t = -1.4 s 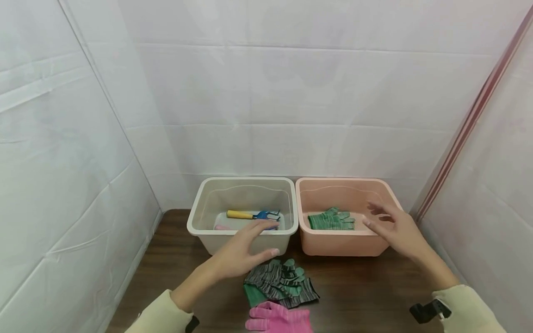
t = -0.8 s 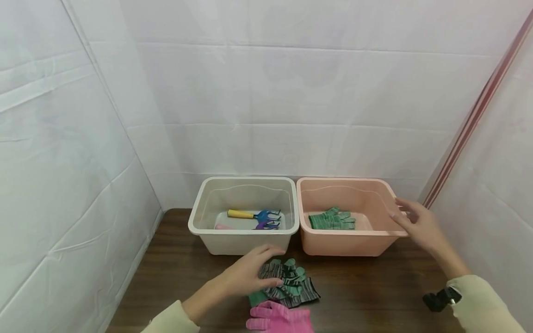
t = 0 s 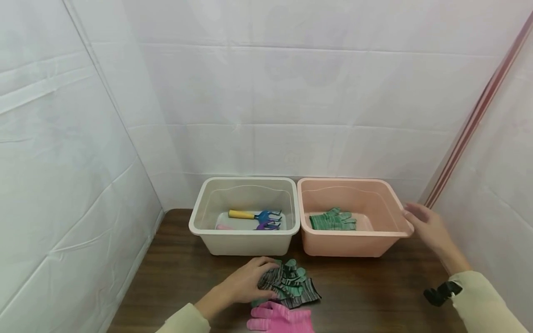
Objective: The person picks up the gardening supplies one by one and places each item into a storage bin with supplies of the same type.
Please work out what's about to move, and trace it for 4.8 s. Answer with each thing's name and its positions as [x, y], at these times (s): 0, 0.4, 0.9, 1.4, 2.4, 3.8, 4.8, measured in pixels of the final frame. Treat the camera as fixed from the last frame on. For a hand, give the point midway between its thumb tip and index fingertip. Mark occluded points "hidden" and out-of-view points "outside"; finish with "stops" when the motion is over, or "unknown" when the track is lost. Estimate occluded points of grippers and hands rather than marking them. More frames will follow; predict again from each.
left hand: [273, 274] [273, 276] [272, 276] [271, 275] [268, 271] [267, 270] [262, 268]

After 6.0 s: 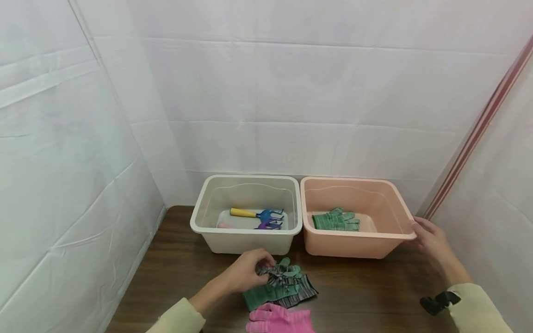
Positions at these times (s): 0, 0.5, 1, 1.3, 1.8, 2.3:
black and grey striped glove: [277, 275] [288, 269] [297, 263] [301, 258] [313, 245] [319, 223]
left hand: [267, 266] [278, 260] [286, 254] [289, 250] [299, 237] [308, 218]

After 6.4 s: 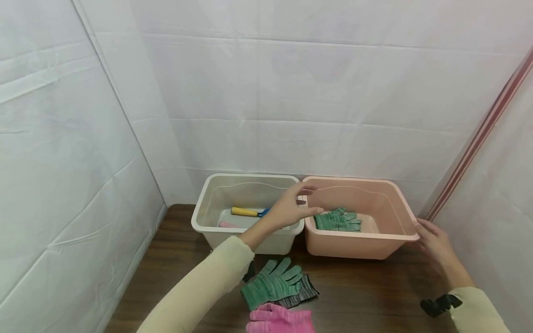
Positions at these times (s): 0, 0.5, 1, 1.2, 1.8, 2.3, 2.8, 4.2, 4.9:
left hand: [313, 196] [302, 209] [294, 226] [291, 230] [283, 240] [279, 247] [273, 258] [270, 271] [271, 276]

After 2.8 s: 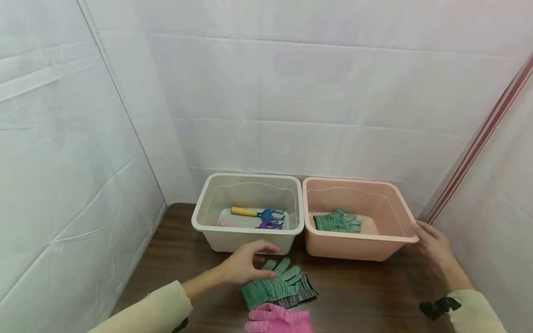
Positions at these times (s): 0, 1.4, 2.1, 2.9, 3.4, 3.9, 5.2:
green knit glove: [271, 285] [275, 283] [276, 282] [274, 279] [272, 276] [271, 276] [270, 271]
left hand: [273, 257] [269, 270] [271, 276] [268, 270] [265, 268] [264, 270] [262, 266]

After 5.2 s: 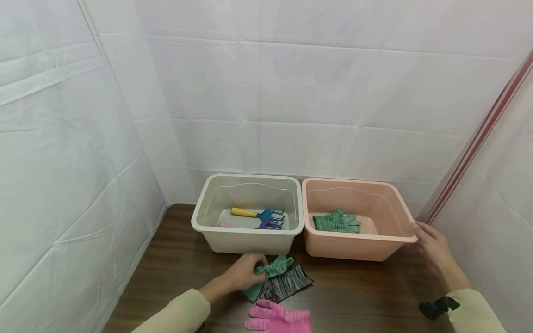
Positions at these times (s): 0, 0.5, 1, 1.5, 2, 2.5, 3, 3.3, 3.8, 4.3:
green knit glove: [270, 271] [275, 270] [277, 267] [281, 262] [283, 255] [290, 253] [303, 240] [308, 234] [315, 224] [324, 214]
left hand: [262, 266] [266, 264] [268, 260] [273, 257] [275, 251] [283, 249] [294, 237] [300, 230] [304, 221] [311, 211]

